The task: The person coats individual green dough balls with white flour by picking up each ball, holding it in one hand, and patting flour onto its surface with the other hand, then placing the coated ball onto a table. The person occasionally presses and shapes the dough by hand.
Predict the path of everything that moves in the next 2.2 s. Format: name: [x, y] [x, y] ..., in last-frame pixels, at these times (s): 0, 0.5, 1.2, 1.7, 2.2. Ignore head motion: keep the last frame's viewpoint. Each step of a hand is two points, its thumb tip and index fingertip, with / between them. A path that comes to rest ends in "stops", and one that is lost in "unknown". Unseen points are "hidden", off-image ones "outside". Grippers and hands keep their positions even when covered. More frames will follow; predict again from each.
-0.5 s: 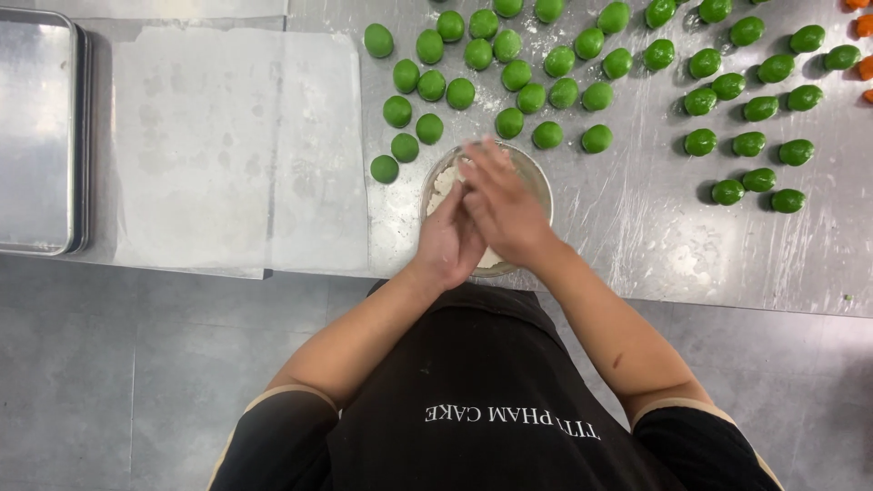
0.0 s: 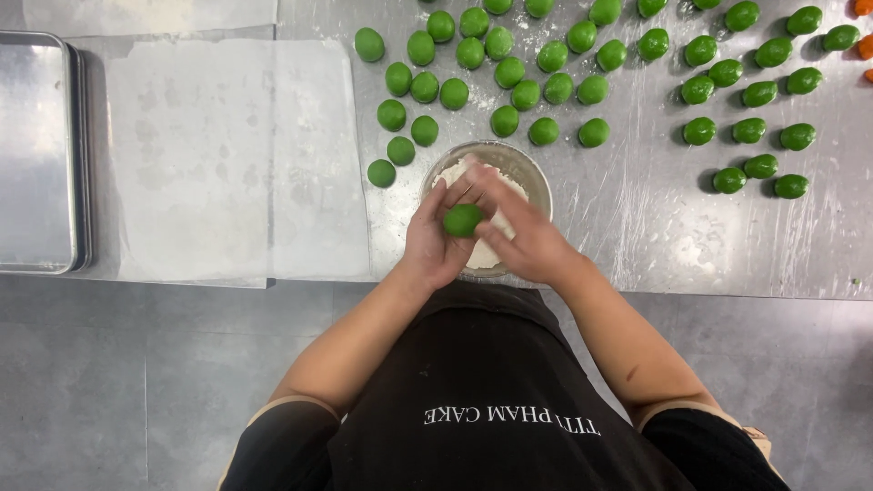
green dough ball: [462, 220] [476, 197] [388, 32] [361, 3] [361, 3]
left hand: [442, 183]/[481, 171] [437, 187]/[491, 193] [390, 214]/[415, 209] [380, 245]/[391, 238] [410, 203]/[415, 196]
right hand: [481, 223]/[478, 172] [465, 219]/[457, 187] [386, 52]/[380, 13] outside unknown

